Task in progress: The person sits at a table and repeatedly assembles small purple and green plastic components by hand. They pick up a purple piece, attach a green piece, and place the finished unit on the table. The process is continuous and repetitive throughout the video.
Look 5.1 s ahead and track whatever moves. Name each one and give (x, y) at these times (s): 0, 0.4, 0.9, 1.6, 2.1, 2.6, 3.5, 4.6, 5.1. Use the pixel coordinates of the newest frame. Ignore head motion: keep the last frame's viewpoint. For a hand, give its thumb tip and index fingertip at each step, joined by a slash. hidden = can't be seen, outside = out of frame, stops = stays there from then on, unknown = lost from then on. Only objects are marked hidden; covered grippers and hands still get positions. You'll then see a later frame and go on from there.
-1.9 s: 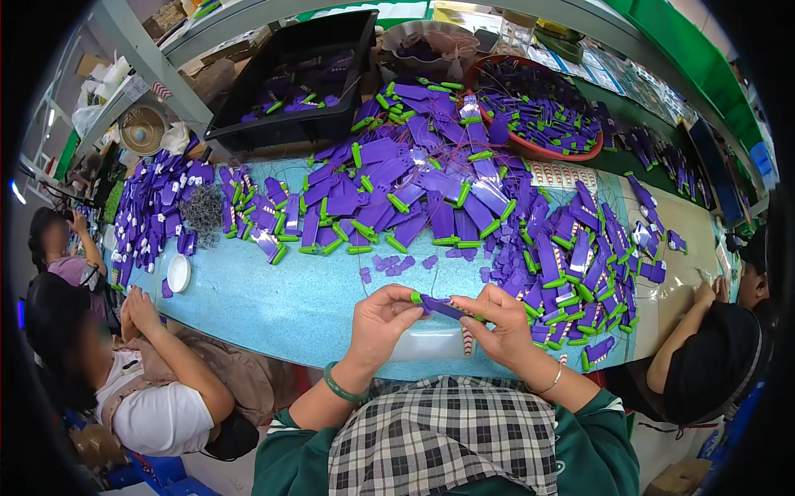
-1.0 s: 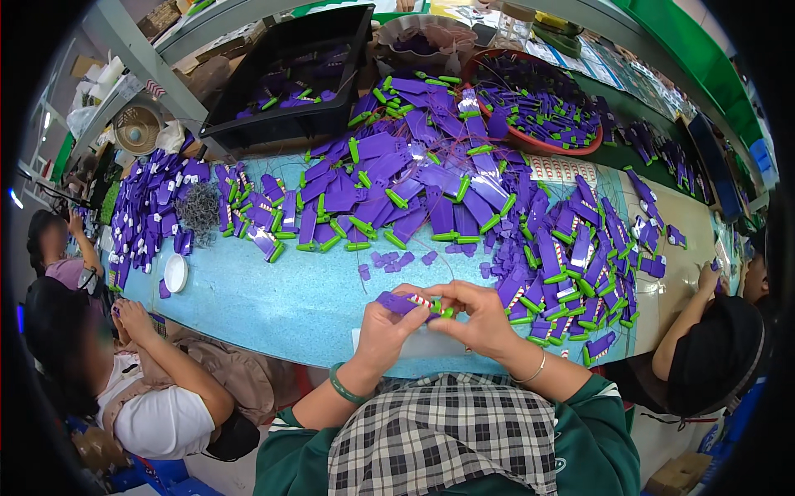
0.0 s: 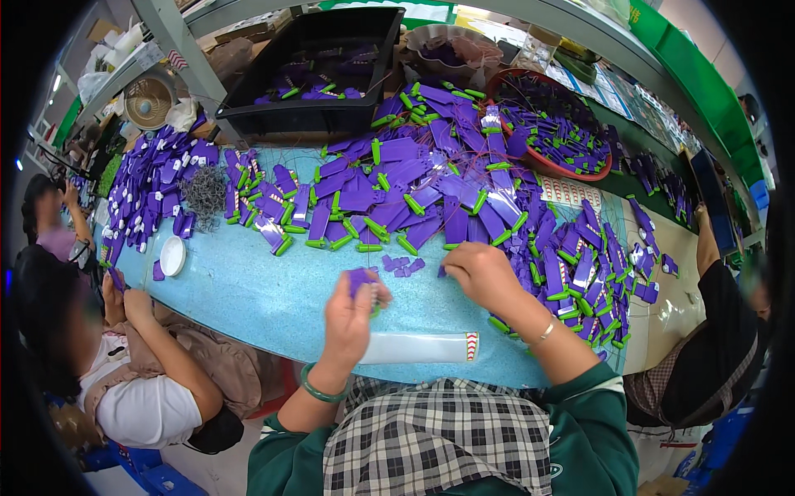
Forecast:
purple wing with green tip and striped edge: (363, 286) (434, 322) (440, 329) hidden hidden hidden hidden hidden hidden
small purple plastic cap: (443, 269) (446, 309) hidden hidden hidden hidden hidden hidden hidden
purple wing with green tip: (319, 221) (319, 221) (319, 221) (304, 202) (370, 300) (450, 329) (444, 305) (450, 328) (459, 326)
red and white striped sticker: (472, 346) (472, 346) (472, 346) (472, 346) (473, 347) (475, 335) (464, 310) (458, 327) (476, 330)
left hand: (369, 285)/(377, 281) (444, 326)/(443, 318) (451, 329)/(448, 334) (332, 234)/(314, 216) (373, 305)/(370, 298) (460, 340)/(459, 337) (444, 324)/(453, 292) (444, 313)/(461, 336) (450, 325)/(447, 325)
right hand: (451, 276)/(452, 270) (449, 314)/(455, 309) (447, 322)/(456, 316) (600, 249)/(606, 235) (468, 342)/(471, 332) (477, 335)/(481, 326) (455, 321)/(462, 316) (442, 340)/(451, 306) (475, 298)/(453, 294)

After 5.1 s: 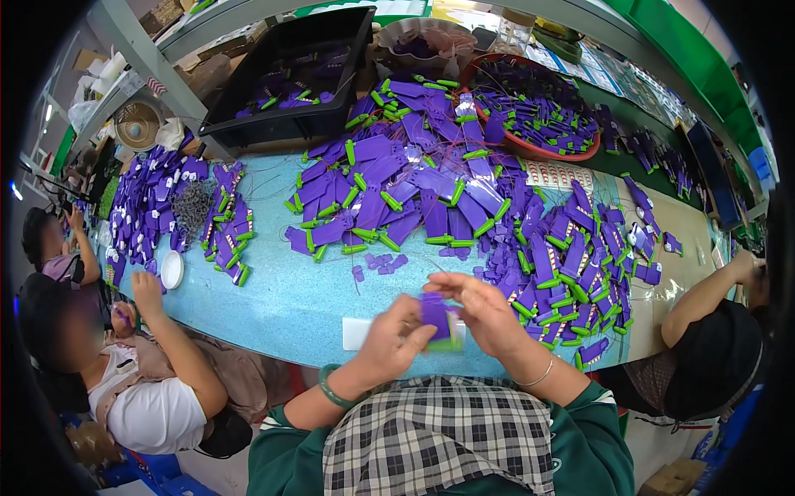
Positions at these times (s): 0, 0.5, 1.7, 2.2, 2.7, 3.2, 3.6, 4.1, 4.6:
purple wing with green tip: (436, 321) (433, 331) (511, 271) (508, 293) (501, 296) (494, 303) (456, 305) (470, 299) (458, 309)
red and white striped sticker: (453, 325) (445, 328) (523, 274) (519, 292) (512, 296) (503, 302) (495, 299) (483, 294) (476, 295)
left hand: (431, 321)/(429, 321) (425, 343)/(425, 349) (434, 261)/(435, 256) (446, 211)/(484, 202) (390, 184)/(412, 165) (428, 244)/(441, 235) (447, 309)/(447, 289) (433, 305)/(434, 290) (424, 311)/(429, 296)
right hand: (455, 291)/(433, 288) (433, 308)/(439, 320) (504, 284)/(503, 265) (507, 303)/(504, 280) (501, 309)/(496, 289) (495, 316)/(490, 301) (469, 317)/(461, 295) (470, 315)/(468, 289) (473, 323)/(466, 298)

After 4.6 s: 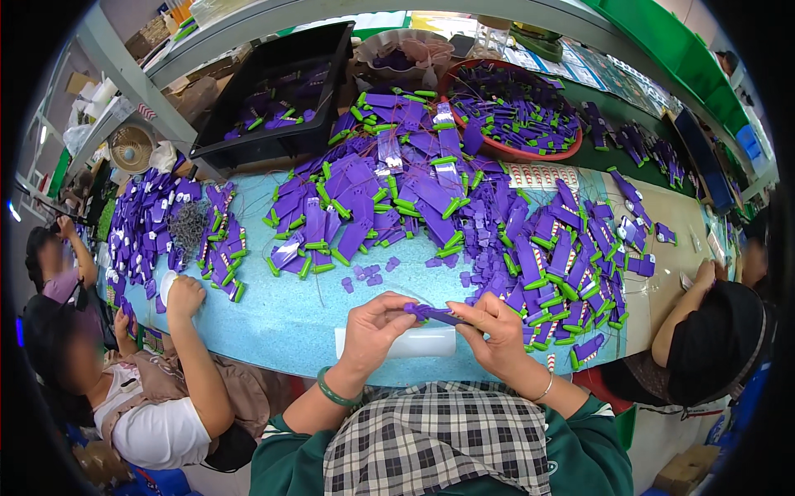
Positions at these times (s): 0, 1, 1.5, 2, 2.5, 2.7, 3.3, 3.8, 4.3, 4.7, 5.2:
purple wing with green tip: (445, 315) (436, 308) (425, 317) (445, 309) (440, 341) (417, 324) (348, 310) (360, 300) (345, 302) (405, 315) (413, 315)
red and white striped sticker: (463, 300) (448, 301) (439, 308) (459, 302) (447, 336) (428, 319) (364, 311) (373, 300) (358, 301) (417, 317) hidden
purple wing with green tip: (416, 310) (422, 332) (418, 335) (413, 309) (424, 334) (439, 324) hidden hidden hidden hidden hidden
small purple plastic cap: hidden hidden hidden hidden hidden hidden hidden (447, 297) (448, 294) (440, 312) (435, 312)
left hand: (412, 318)/(416, 304) (421, 321)/(428, 310) (421, 316)/(424, 307) (414, 317)/(413, 302) (424, 338)/(427, 324) (434, 336)/(433, 322) (365, 313)/(364, 306) (358, 291)/(367, 286) (346, 293)/(355, 287) (409, 306)/(415, 301) (421, 318)/(424, 315)
right hand: (461, 327)/(451, 304) (446, 325)/(436, 301) (437, 330)/(431, 308) (449, 323)/(444, 297) (446, 345)/(434, 323) (435, 348)/(430, 317) (467, 282)/(476, 276) (478, 273)/(474, 267) (446, 304)/(447, 291) (438, 322)/(436, 304) (437, 313)/(438, 311)

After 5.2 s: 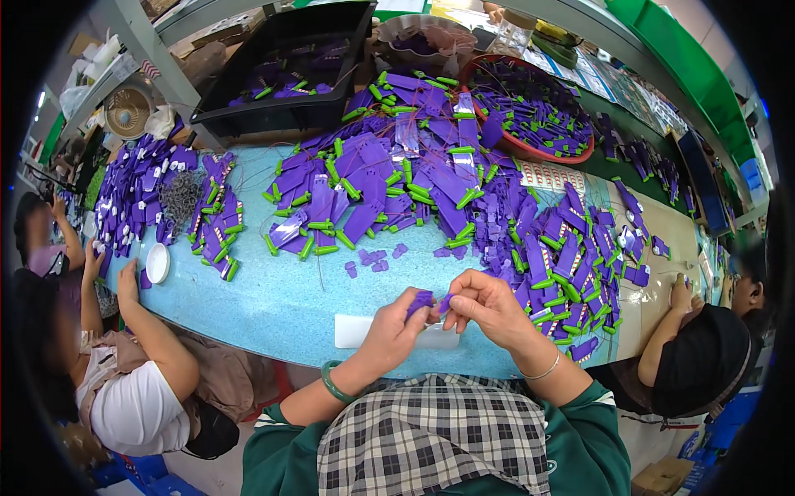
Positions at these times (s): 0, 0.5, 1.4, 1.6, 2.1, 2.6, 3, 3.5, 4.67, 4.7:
purple wing with green tip: (419, 305) (434, 324) (553, 269) hidden hidden hidden hidden hidden hidden hidden
white sticker backing strip: (395, 332) (395, 332) (395, 332) (395, 332) (396, 342) (555, 409) hidden hidden hidden hidden
purple wing with green tip: hidden hidden hidden (437, 201) (385, 265) (368, 275) (356, 255) (317, 290) (385, 315) (383, 315)
sheet of red and white striped stickers: (550, 177) (550, 177) (550, 177) (550, 177) (550, 177) (550, 177) (550, 177) (529, 181) (475, 325) (474, 326)
left hand: (427, 309)/(430, 305) (440, 327)/(435, 324) (449, 246)/(461, 228) (431, 226)/(446, 213) (394, 277)/(386, 245) (371, 270)/(379, 262) (366, 257)/(366, 239) (325, 287)/(327, 275) (409, 319)/(406, 316) (409, 320)/(406, 318)
right hand: (447, 304)/(447, 303) (438, 320)/(448, 315) (556, 265)/(557, 247) (578, 256)/(591, 233) (455, 342)/(459, 334) (544, 439)/(537, 444) (558, 401)/(545, 395) (552, 191)/(549, 182) (415, 324)/(424, 314) (415, 325)/(424, 316)

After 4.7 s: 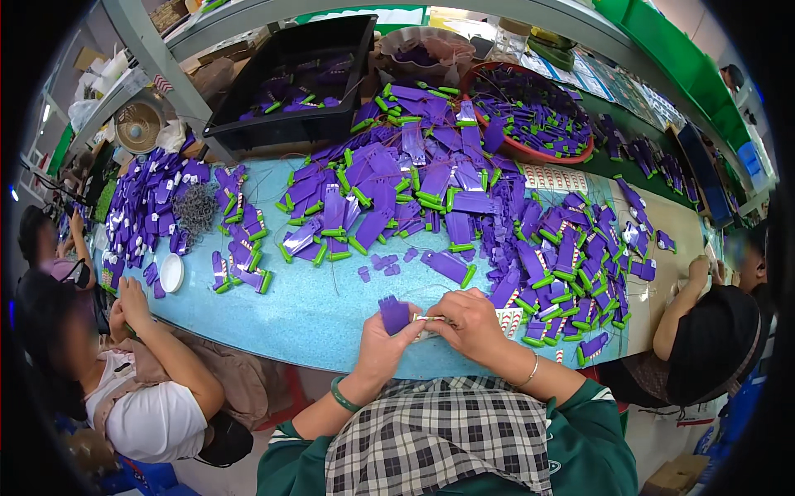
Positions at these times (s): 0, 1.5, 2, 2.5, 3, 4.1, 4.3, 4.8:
purple wing with green tip: (396, 317) (361, 305) (409, 309) (418, 304) (421, 308) (412, 332) (419, 328) (440, 350)
sheet of red and white striped stickers: (484, 324) (456, 331) (464, 331) stops
red and white striped sticker: hidden (425, 320) (438, 304) (438, 306) (439, 313) (428, 323) (434, 329) (455, 346)
left hand: (421, 322)/(418, 319) (383, 310)/(381, 300) (425, 313)/(428, 304) (422, 318)/(428, 288) (437, 327)/(439, 301) (424, 330)/(419, 322) (416, 333)/(419, 335) (425, 349)/(434, 352)
right hand: (427, 326)/(436, 316) (434, 312)/(435, 306) (440, 313)/(442, 303) (434, 319)/(441, 313) (437, 320)/(447, 318) (450, 298)/(432, 290) (435, 309)/(426, 309) (432, 331)/(440, 347)

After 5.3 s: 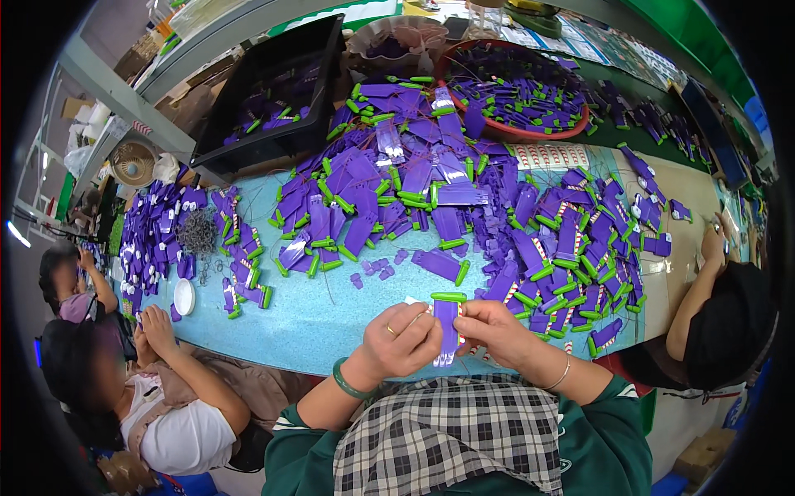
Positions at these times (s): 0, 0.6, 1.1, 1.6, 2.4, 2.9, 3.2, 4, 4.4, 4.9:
purple wing with green tip: (446, 327) (431, 307) (490, 277) (439, 300) (452, 324) (458, 358) (418, 325) (393, 326) (408, 317) (410, 317)
red and white striped sticker: (461, 325) (486, 293) (504, 268) (451, 292) (460, 327) (465, 347) (428, 318) (423, 321) (421, 323) hidden
purple wing with green tip: hidden hidden (386, 213) (428, 319) (424, 320) (439, 351) (444, 323) hidden hidden hidden
small purple plastic cap: hidden hidden hidden hidden hidden hidden hidden hidden (473, 268) (457, 282)
left hand: (433, 327)/(436, 325) (423, 312)/(426, 309) (393, 242)/(394, 233) (428, 331)/(427, 319) (422, 329)/(422, 316) (437, 352)/(442, 341) (436, 334)/(437, 319) (410, 330)/(409, 325) (418, 316)/(424, 311) (419, 317)/(425, 312)
right hand: (454, 318)/(454, 331) (471, 323)/(469, 332) (491, 286)/(486, 265) (450, 320)/(433, 305) (468, 333)/(454, 315) (472, 357)/(452, 339) (445, 347)/(436, 310) (487, 266)/(492, 258) (469, 278)/(467, 270) (464, 285)/(457, 275)

